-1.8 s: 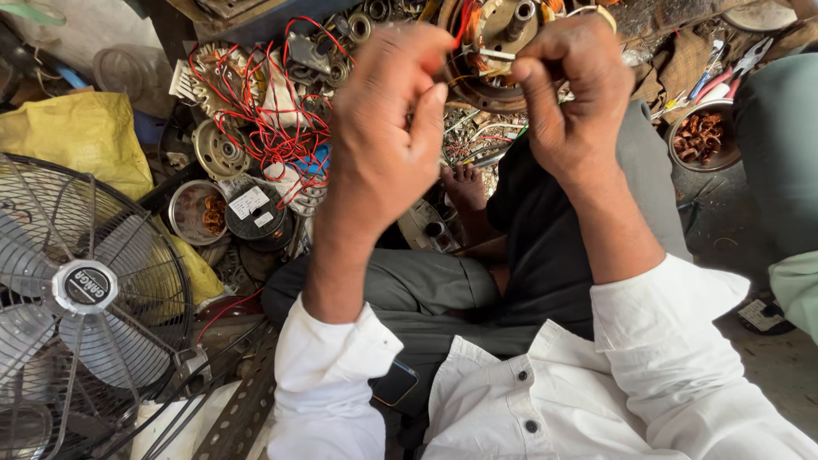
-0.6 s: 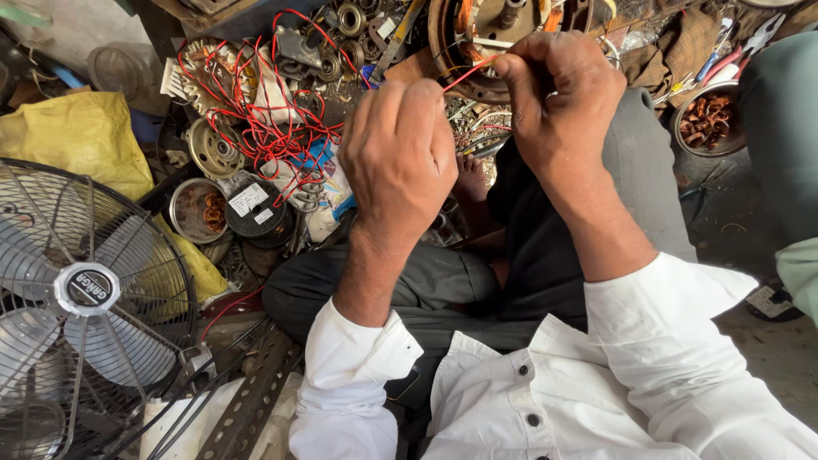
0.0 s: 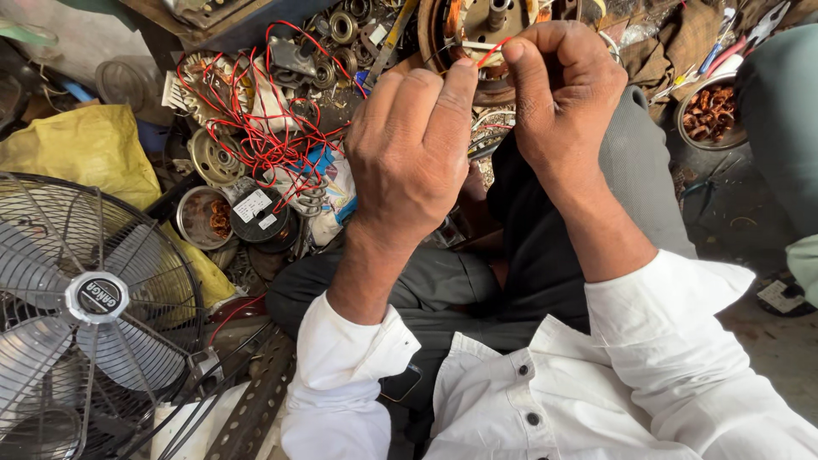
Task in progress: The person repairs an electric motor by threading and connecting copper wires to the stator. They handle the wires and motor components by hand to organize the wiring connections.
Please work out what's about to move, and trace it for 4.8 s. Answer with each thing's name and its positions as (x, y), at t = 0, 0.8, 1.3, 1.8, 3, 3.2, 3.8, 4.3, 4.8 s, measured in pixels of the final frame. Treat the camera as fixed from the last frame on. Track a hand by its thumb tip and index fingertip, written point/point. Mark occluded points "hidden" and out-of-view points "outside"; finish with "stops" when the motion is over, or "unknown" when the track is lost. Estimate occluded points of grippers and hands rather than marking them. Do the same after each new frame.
red lead wire: (489, 54) outside (484, 22) (495, 20) (474, 35) (488, 27) (501, 22) (522, 3) (499, 30)
left hand: (462, 89)/(463, 56) (476, 28)/outside (475, 48)/(474, 32) (488, 45)/(482, 31) (455, 58)/(452, 60) (471, 49)/(470, 38) (494, 42)/(497, 29) (524, 15)/(525, 3) (502, 55)/outside
right hand: (511, 39)/(518, 55) outside/(552, 19) outside/(560, 13) (560, 13)/outside (535, 92)/(525, 27) outside/(587, 0) (605, 8)/(590, 13) (606, 11)/(589, 22) (602, 15)/(590, 24)

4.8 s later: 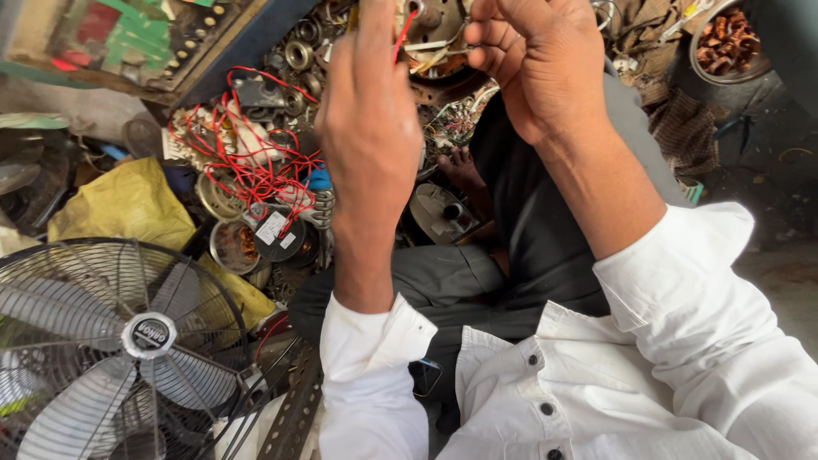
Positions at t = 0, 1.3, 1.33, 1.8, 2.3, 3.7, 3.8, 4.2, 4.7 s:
red lead wire: (404, 31) hidden hidden (368, 57) stops

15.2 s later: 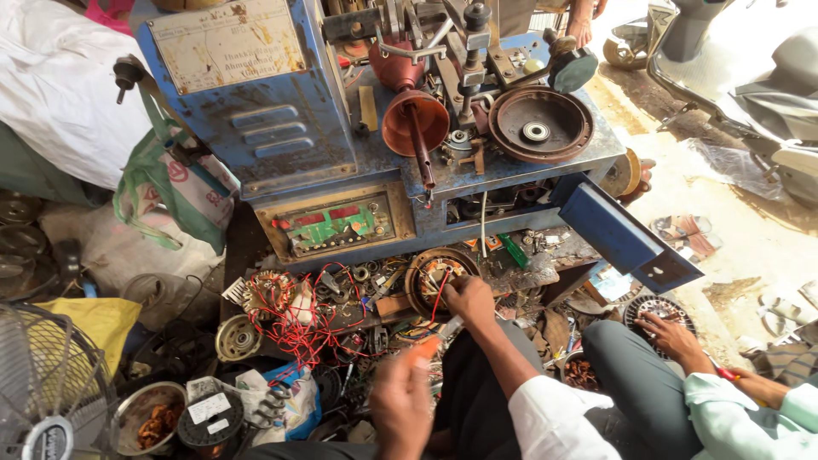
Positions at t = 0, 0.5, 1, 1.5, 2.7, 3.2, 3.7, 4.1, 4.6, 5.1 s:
red lead wire: (438, 295) (438, 295) (438, 295) (438, 295) (438, 295) (438, 295) (441, 297) (435, 278) (414, 279) (415, 287)
orange-handled scissors: (429, 345) (498, 238) (478, 246) stops
copper-wound motor stator: (440, 281) (436, 277) (432, 274) (429, 271) (432, 262) (423, 259) (435, 268) stops
left hand: (420, 356)/(419, 347) (481, 240)/(481, 235) (467, 231)/(466, 227) (398, 288)/(395, 280) (432, 273)/(427, 276) (423, 296)/(422, 291) (441, 296)/(436, 297) (426, 289)/(428, 290) (405, 281)/(402, 275) (415, 289)/(393, 256)
right hand: (447, 287)/(455, 289) (425, 292)/(436, 284) (419, 288)/(433, 283) (436, 279)/(446, 277) (438, 276)/(441, 262) (433, 266)/(436, 255) (430, 280)/(435, 297) (450, 286)/(449, 292) (431, 297)/(444, 285) (433, 295)/(443, 291)

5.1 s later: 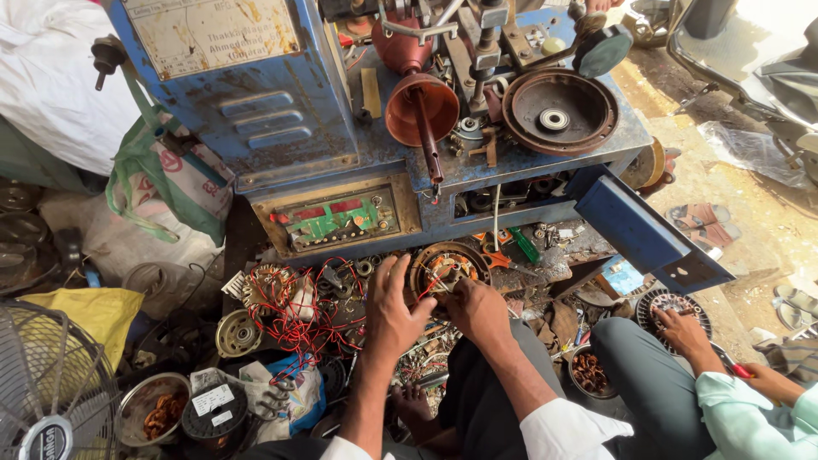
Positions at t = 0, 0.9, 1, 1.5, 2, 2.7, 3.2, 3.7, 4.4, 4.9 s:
red lead wire: (428, 287) (419, 298) (442, 293) (417, 295) (427, 291) (416, 290) (426, 297) (420, 307) stops
left hand: (427, 296)/(404, 260) (435, 309)/(433, 304) (440, 314)/(439, 311) (419, 313)/(416, 297) (437, 319)/(436, 315) (427, 313)/(425, 311) (416, 306)/(413, 307) (400, 330)/(401, 323) (444, 351)/(450, 330) (453, 348)/(450, 344)
right hand: (446, 299)/(457, 295) (461, 315)/(463, 304) (460, 320)/(456, 303) (459, 302)/(460, 292) (449, 322)/(442, 306) (458, 316)/(451, 299) (453, 308)/(451, 301) (487, 313)/(477, 295) (454, 350)/(453, 344) (502, 329)/(502, 327)

